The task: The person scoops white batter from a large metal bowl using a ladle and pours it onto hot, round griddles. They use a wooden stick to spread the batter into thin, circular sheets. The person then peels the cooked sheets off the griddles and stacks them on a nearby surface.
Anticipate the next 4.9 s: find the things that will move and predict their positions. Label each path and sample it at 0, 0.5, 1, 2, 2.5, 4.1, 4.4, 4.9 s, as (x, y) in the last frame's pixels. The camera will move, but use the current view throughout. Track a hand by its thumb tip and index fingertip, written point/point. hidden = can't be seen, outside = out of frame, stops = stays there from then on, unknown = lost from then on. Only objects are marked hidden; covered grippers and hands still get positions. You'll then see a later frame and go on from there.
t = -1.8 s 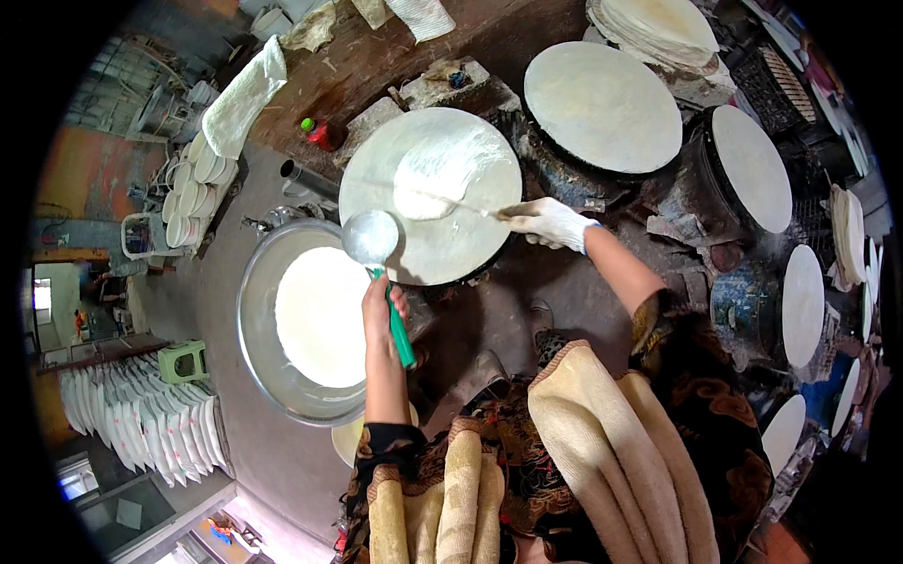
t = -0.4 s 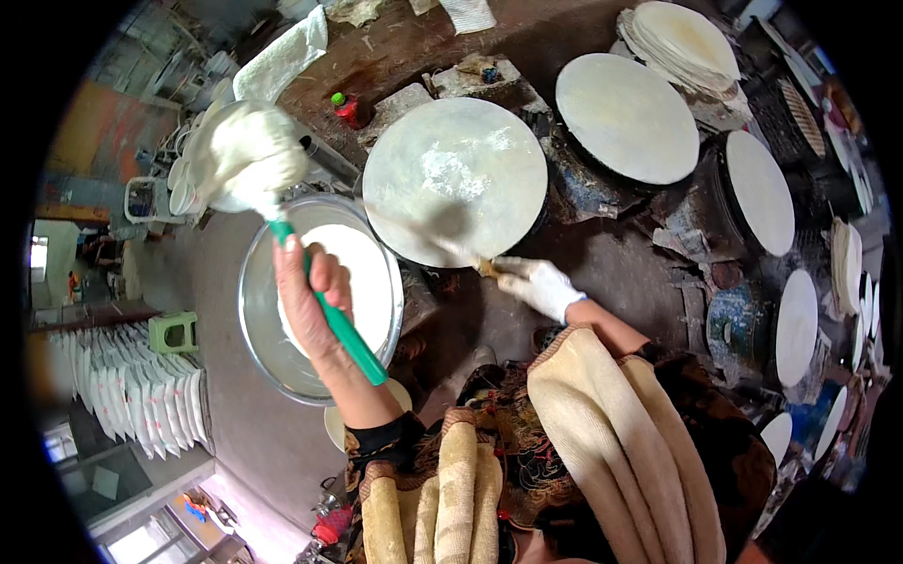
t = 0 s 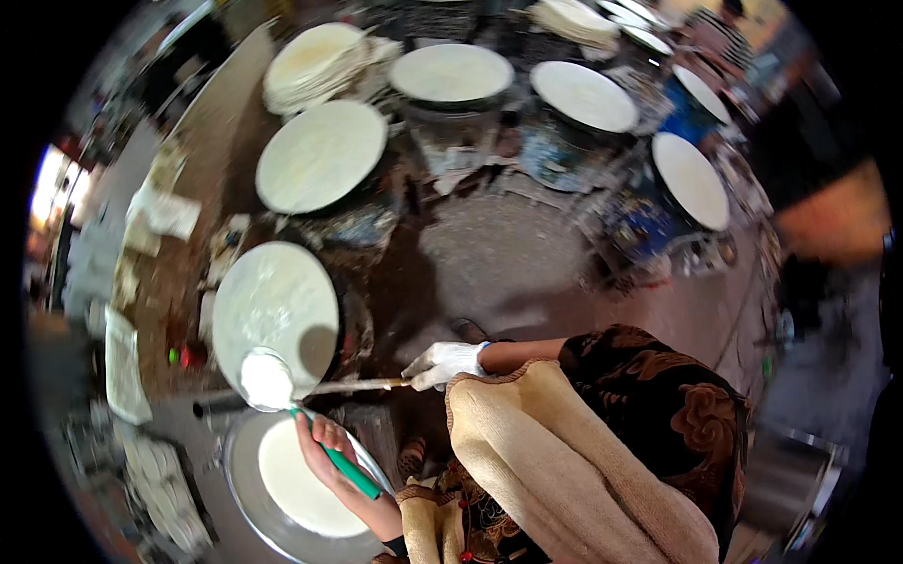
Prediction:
metal ladle with green handle: (293, 409) (470, 299) (589, 240) (532, 233) (524, 147) (526, 149) (523, 145) (504, 213)
flat wooden spreading stick: (360, 385) (461, 314) (589, 260) (530, 245) (540, 130) (603, 126) (620, 146) (620, 90)
left hand: (292, 416)/(306, 428) (475, 316)/(471, 318) (586, 252)/(593, 278) (540, 241)/(542, 260) (530, 156)/(528, 162) (529, 157)/(532, 158) (532, 154)/(530, 155) (514, 216)/(512, 213)
right hand: (414, 383)/(402, 373) (523, 336)/(504, 329) (626, 204)/(626, 204) (614, 234)/(610, 240) (566, 158)/(557, 142) (589, 146)/(586, 147) (594, 144)/(586, 145) (614, 94)/(611, 94)

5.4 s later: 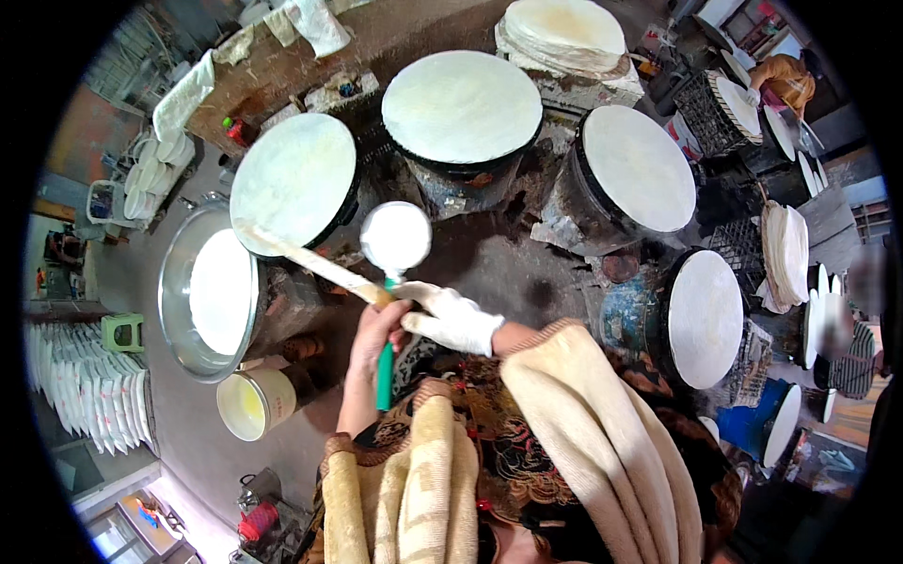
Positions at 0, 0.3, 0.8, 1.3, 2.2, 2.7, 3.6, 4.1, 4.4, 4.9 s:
metal ladle with green handle: (391, 278) (298, 298) (283, 354) (278, 346) (292, 214) (336, 166) (417, 158) (548, 296) (576, 381) (561, 377)
flat wooden spreading stick: (332, 271) (282, 313) (279, 372) (274, 363) (276, 232) (314, 179) (399, 160) (532, 296) (560, 384) (544, 380)
left hand: (403, 298)/(399, 305) (308, 317)/(307, 305) (288, 370)/(290, 379) (282, 363)/(284, 370) (294, 235)/(298, 225) (339, 187)/(334, 199) (413, 160)/(386, 172) (542, 295)/(511, 304) (568, 390)/(576, 377) (550, 377)/(523, 393)
right hand: (409, 316)/(398, 289) (439, 241)/(434, 251) (485, 207)/(480, 207) (494, 210)/(489, 212) (502, 194)/(506, 196) (554, 168)/(545, 166) (540, 437)/(537, 436) (609, 425)/(609, 425) (638, 416)/(637, 410) (581, 511)/(583, 510)

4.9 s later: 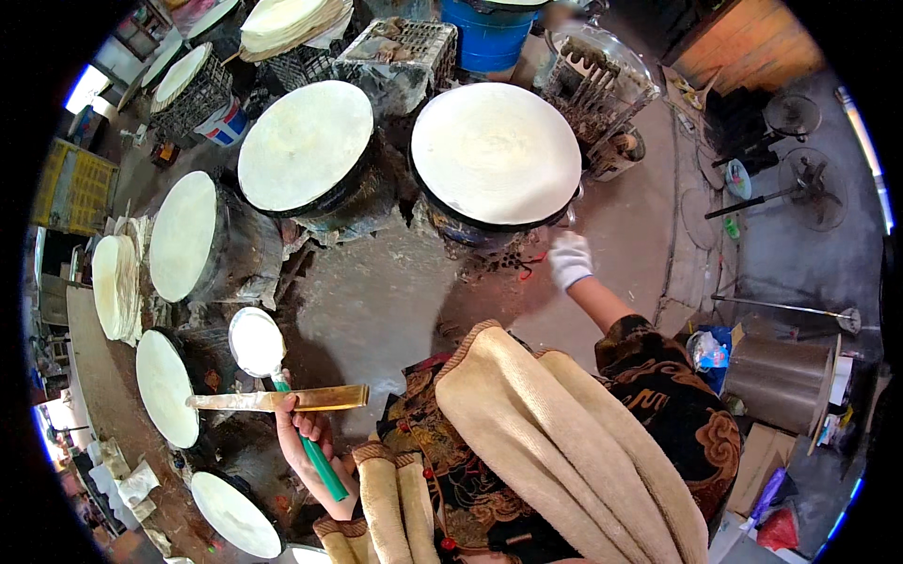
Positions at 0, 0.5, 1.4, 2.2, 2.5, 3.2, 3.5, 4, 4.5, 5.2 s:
metal ladle with green handle: (279, 382) (276, 392) (285, 392) (287, 397) (287, 395) (284, 399) (283, 402) (282, 396) (286, 404) (287, 404)
flat wooden spreading stick: (278, 402) (275, 410) (282, 411) (284, 415) (285, 413) (281, 417) (280, 418) (277, 413) (281, 422) (283, 422)
left hand: (279, 394)/(287, 422) (282, 404)/(280, 383) (292, 404)/(288, 383) (296, 408)/(296, 399) (293, 406)/(294, 400) (287, 406)/(292, 427) (289, 412)/(289, 394) (287, 406)/(286, 386) (292, 412)/(295, 418) (293, 416)/(294, 397)
right hand: (555, 260)/(557, 254) (540, 292)/(541, 290) (520, 233)/(551, 204) (482, 225)/(485, 182) (485, 223)/(485, 214) (504, 217)/(510, 199) (591, 221)/(595, 218) (572, 190)/(584, 184) (571, 178)/(597, 166) (579, 166)/(604, 166)

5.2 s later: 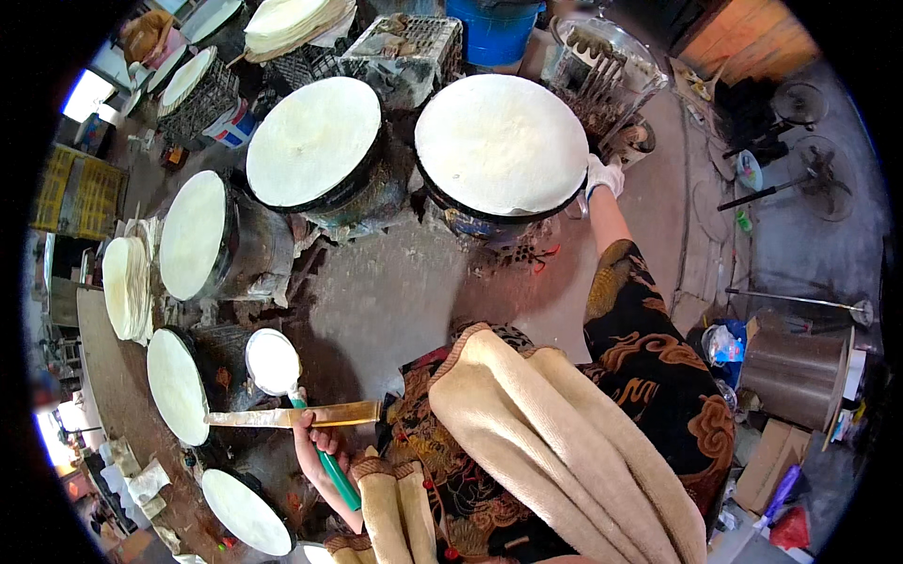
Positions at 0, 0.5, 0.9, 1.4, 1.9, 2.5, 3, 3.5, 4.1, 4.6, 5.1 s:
metal ladle with green handle: (296, 399) (296, 397) (297, 399) (296, 397) (295, 400) (295, 394) (298, 396) (297, 395) (298, 403) (310, 431) (278, 465)
flat wooden spreading stick: (292, 417) (293, 416) (293, 417) (291, 416) (290, 417) (292, 413) (296, 414) (293, 415) (293, 422) (308, 445) (283, 478)
thin round white sheet: (501, 144) (504, 145) (504, 143) (504, 141) (505, 141) (501, 144) (502, 146) (505, 144) (488, 140) (480, 125) (480, 125)
left hand: (303, 411)/(303, 392) (301, 409)/(305, 431) (299, 404)/(304, 430) (301, 408)/(302, 401) (296, 405)/(303, 431) (297, 402)/(304, 428) (300, 405)/(308, 429) (301, 404)/(306, 426) (308, 412)/(310, 430) (331, 431)/(331, 442) (292, 466)/(296, 475)
right hand: (590, 156)/(616, 156) (491, 231)/(490, 170) (506, 202)/(503, 177) (516, 196)/(514, 178) (528, 186)/(529, 174) (588, 161)/(609, 157) (583, 140)/(587, 145) (584, 137)/(594, 143) (583, 144)/(586, 150) (531, 99)/(533, 94) (261, 264)/(264, 267)

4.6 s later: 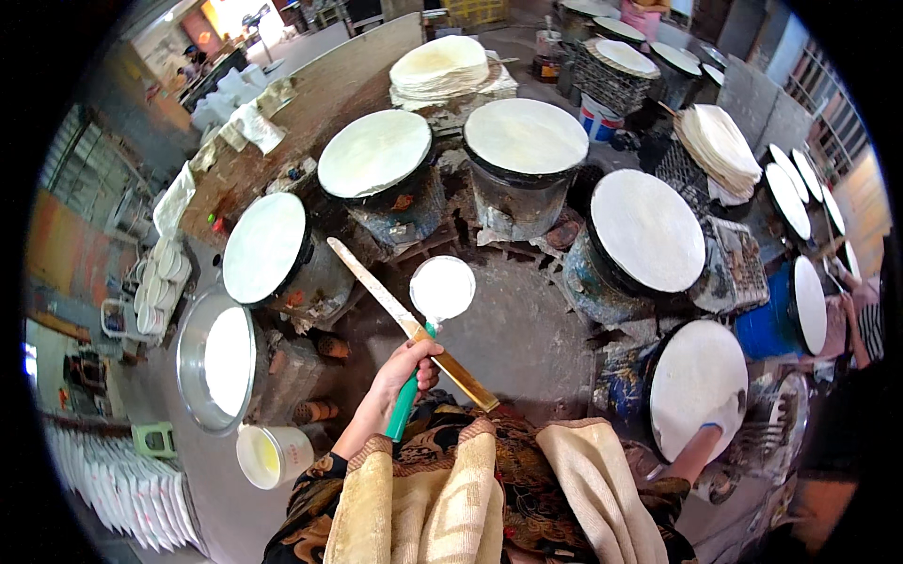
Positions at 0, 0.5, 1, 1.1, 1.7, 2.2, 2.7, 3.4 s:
metal ladle with green handle: (430, 329) (362, 292) (284, 259) (278, 266) (272, 254) (282, 232) (296, 201) (298, 212)
flat wooden spreading stick: (413, 329) (349, 300) (271, 267) (266, 276) (260, 263) (270, 240) (285, 210) (293, 220)
thin round white sheet: (374, 152) (374, 152) (383, 160) (382, 164) (369, 148) (370, 114) (403, 39) (417, 62)
left hand: (440, 350)/(425, 352) (368, 308)/(359, 314) (289, 270)/(287, 276) (283, 278)/(284, 280) (273, 264)/(275, 265) (286, 243)/(281, 251) (298, 211)/(296, 216) (299, 222)/(299, 225)
right hand: (733, 392)/(735, 391) (538, 222)/(533, 224) (452, 148)/(464, 145) (449, 152)/(463, 146) (422, 129)/(437, 131) (399, 72)/(412, 73) (426, 35)/(423, 29) (403, 102)/(409, 96)

